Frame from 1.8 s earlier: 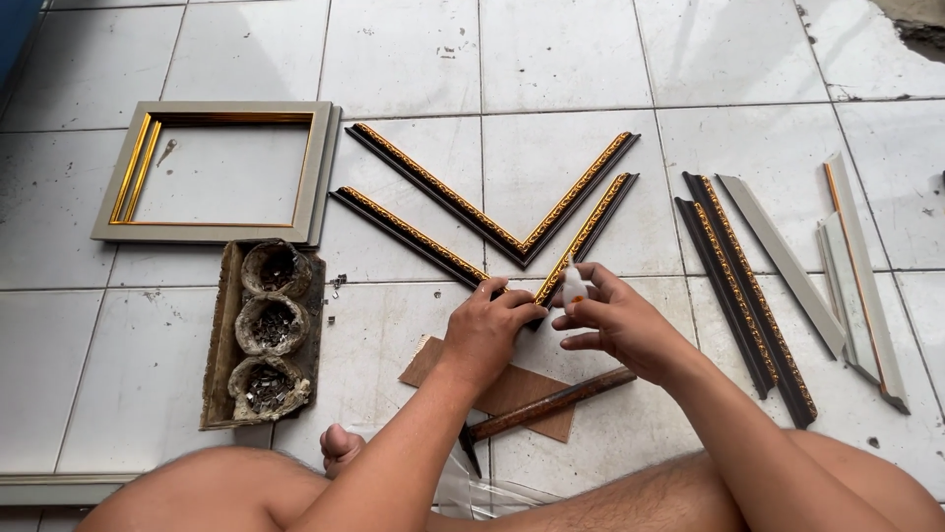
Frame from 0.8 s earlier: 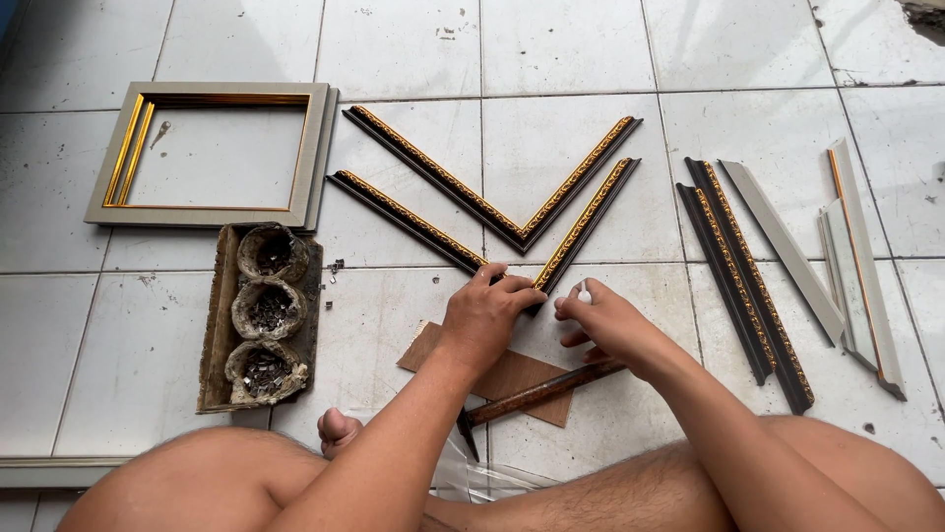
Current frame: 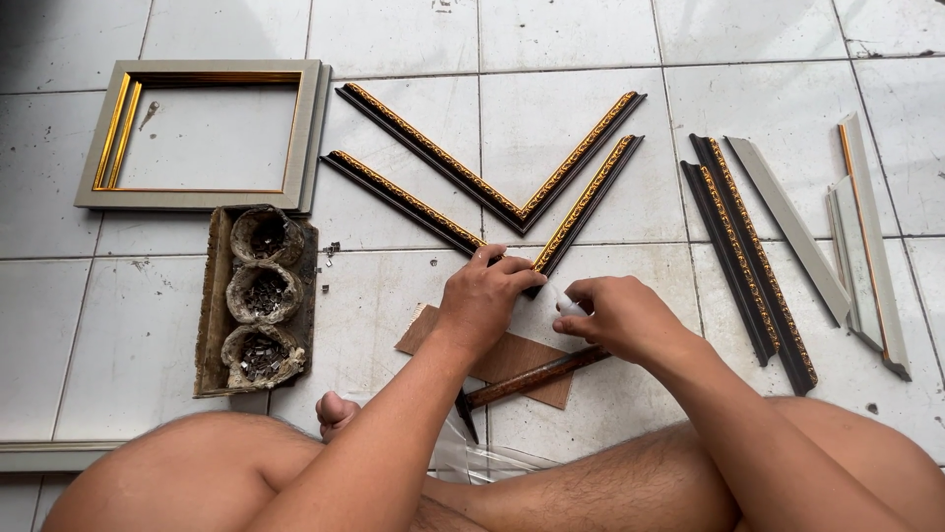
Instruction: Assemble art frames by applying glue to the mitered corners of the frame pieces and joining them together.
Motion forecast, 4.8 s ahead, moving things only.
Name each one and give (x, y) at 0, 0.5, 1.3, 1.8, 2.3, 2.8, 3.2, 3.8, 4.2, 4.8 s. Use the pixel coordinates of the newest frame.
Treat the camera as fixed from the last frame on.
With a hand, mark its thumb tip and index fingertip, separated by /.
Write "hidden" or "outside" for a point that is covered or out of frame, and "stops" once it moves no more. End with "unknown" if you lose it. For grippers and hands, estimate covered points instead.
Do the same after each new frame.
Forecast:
small white glue bottle: (571, 310) (552, 316) (551, 316) (551, 317) (551, 316) (551, 317) (550, 315) (551, 316) (618, 260) (643, 242)
right hand: (562, 322)/(572, 310) (553, 333)/(573, 328) (550, 331)/(571, 329) (551, 330)/(572, 329) (546, 332)/(571, 330) (545, 331)/(572, 331) (545, 331)/(572, 331) (546, 330)/(570, 329) (604, 284)/(619, 260) (630, 255)/(635, 235)

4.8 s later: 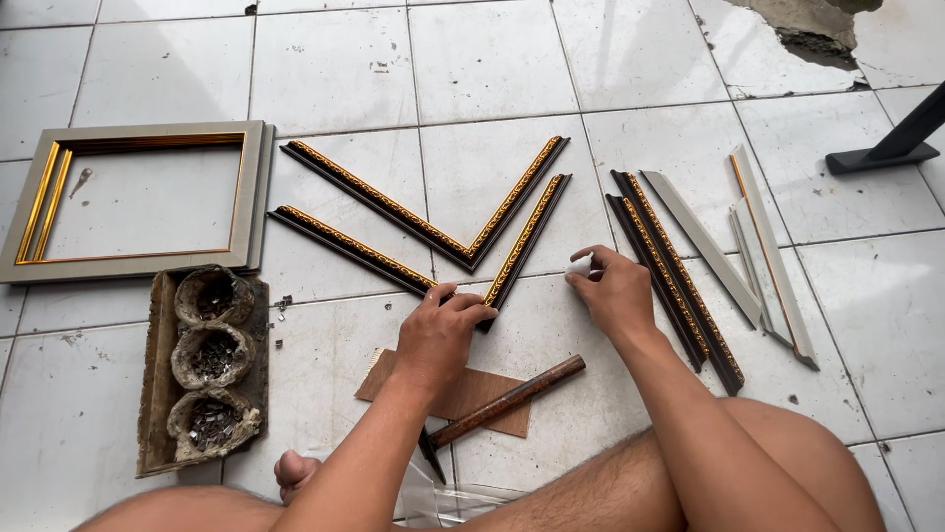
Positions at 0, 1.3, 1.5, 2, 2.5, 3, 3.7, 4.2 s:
left hand: (467, 321)/(490, 316) (456, 337)/(466, 297) (451, 330)/(469, 298) (455, 334)/(469, 310) (459, 320)/(475, 298) (461, 320)/(473, 295) (463, 325)/(476, 290) (425, 274)/(404, 284)
right hand: (570, 281)/(573, 262) (540, 349)/(540, 341) (525, 337)/(528, 332) (513, 331)/(521, 330) (506, 300)/(496, 322) (500, 294)/(490, 324) (498, 291)/(495, 298) (504, 286)/(497, 293)

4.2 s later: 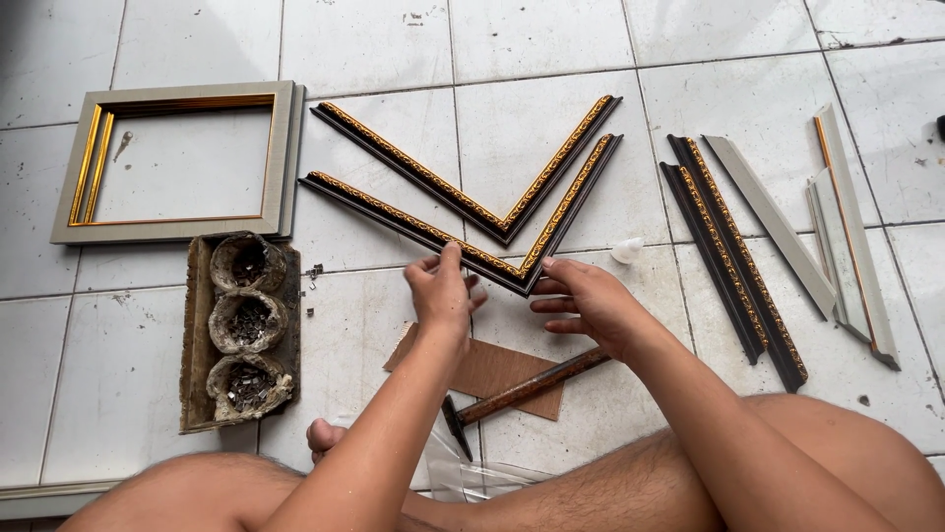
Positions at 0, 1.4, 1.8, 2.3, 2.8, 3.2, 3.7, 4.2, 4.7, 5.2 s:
black and gold L-shaped frame half: (524, 282) (540, 451) (530, 437) (525, 417) (504, 387) (504, 385) (503, 386) (500, 360) (499, 357) (488, 352)
left hand: (459, 247)/(437, 256) (511, 428)/(504, 375) (505, 418)/(498, 383) (502, 396)/(493, 355) (489, 431)/(458, 336) (525, 393)/(515, 342) (514, 397)/(521, 368) (503, 380)/(512, 343) (504, 375)/(515, 335) (496, 372)/(499, 332)
right hand: (543, 262)/(534, 269) (583, 447)/(581, 394) (573, 419)/(560, 387) (562, 406)/(557, 381) (542, 376)/(546, 360) (525, 407)/(525, 394) (519, 409)/(517, 379) (510, 393)/(512, 350) (512, 380)/(507, 343) (672, 277)/(662, 236)

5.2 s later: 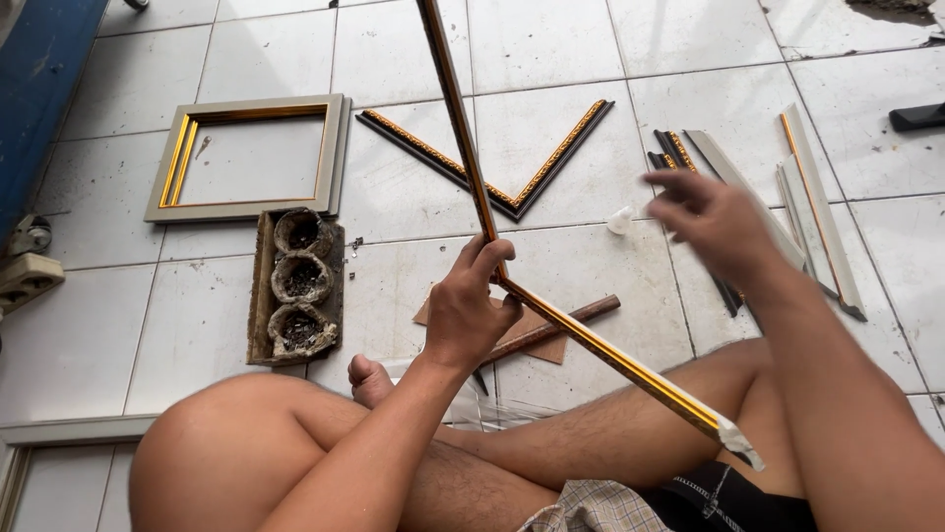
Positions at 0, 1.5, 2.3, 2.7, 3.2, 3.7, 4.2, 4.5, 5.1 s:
small white glue bottle: (620, 222) (575, 315) (568, 302) (565, 300) (564, 299) (563, 300) (574, 292) (588, 258) (570, 255)
black and gold L-shaped frame half: (501, 278) (508, 287) (514, 290) (515, 292) (514, 292) (513, 291) (510, 291) (504, 285) (494, 290)
left hand: (507, 299)/(509, 258) (507, 303)/(522, 273) (515, 301)/(528, 275) (515, 303)/(531, 276) (512, 306)/(532, 276) (510, 305)/(531, 275) (506, 304)/(526, 273) (505, 302)/(513, 266) (509, 300)/(495, 261)
right hand: (647, 215)/(638, 187) (556, 329)/(562, 314) (544, 308)/(549, 296) (541, 308)/(546, 298) (541, 310)/(548, 310) (539, 308)/(548, 320) (547, 296)/(557, 308) (571, 250)/(560, 263) (557, 255)/(555, 276)

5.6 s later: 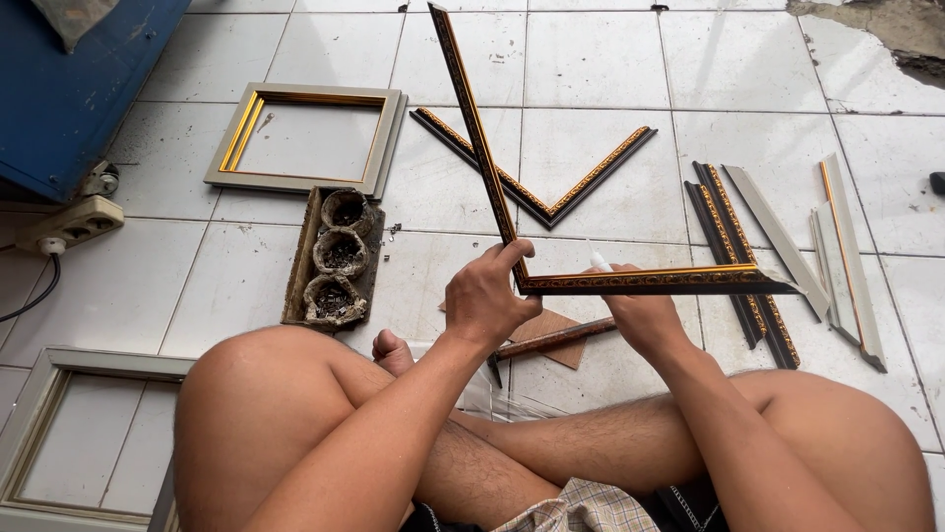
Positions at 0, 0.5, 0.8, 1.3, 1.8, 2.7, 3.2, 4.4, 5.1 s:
small white glue bottle: (601, 263) (601, 268) (605, 278) stops
black and gold L-shaped frame half: (527, 285) (535, 274) (549, 266) (554, 270) stops
left hand: (538, 298)/(530, 257) (547, 287)/(530, 254) (562, 296)/(531, 253) stops
right hand: (590, 263)/(588, 282) (585, 261)/(585, 292) (583, 271)/(585, 298) (577, 278)/(582, 303) (580, 282)/(584, 309) stops

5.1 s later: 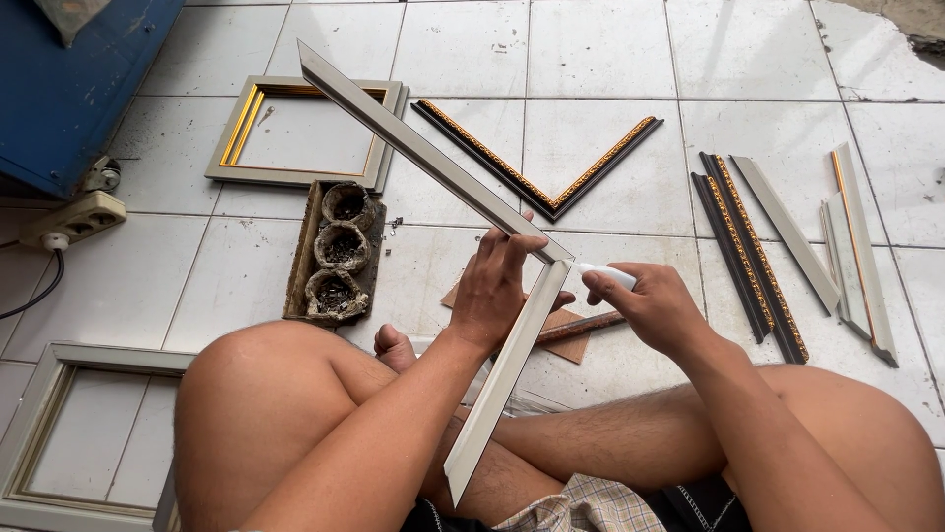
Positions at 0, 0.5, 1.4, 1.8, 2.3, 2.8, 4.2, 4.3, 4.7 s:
small white glue bottle: (608, 276) (622, 269) (654, 272) stops
black and gold L-shaped frame half: (560, 260) (560, 256) (552, 253) (545, 257) (542, 259) (544, 261) (534, 278) (539, 273) (564, 275)
left hand: (567, 296)/(537, 251) (568, 294)/(534, 249) (565, 287)/(527, 244) (556, 279)/(532, 243) (548, 273)/(533, 240) (569, 278)/(525, 235) (550, 294)/(530, 256) (563, 284)/(544, 245) (526, 242)/(499, 220)
right hand: (587, 271)/(593, 304) (596, 256)/(596, 290) (679, 274)/(690, 225) (583, 284)/(543, 254) (584, 284)/(546, 252) (597, 250)/(589, 263) (562, 267)/(556, 270) (584, 251)/(571, 266) (608, 244)/(588, 248)

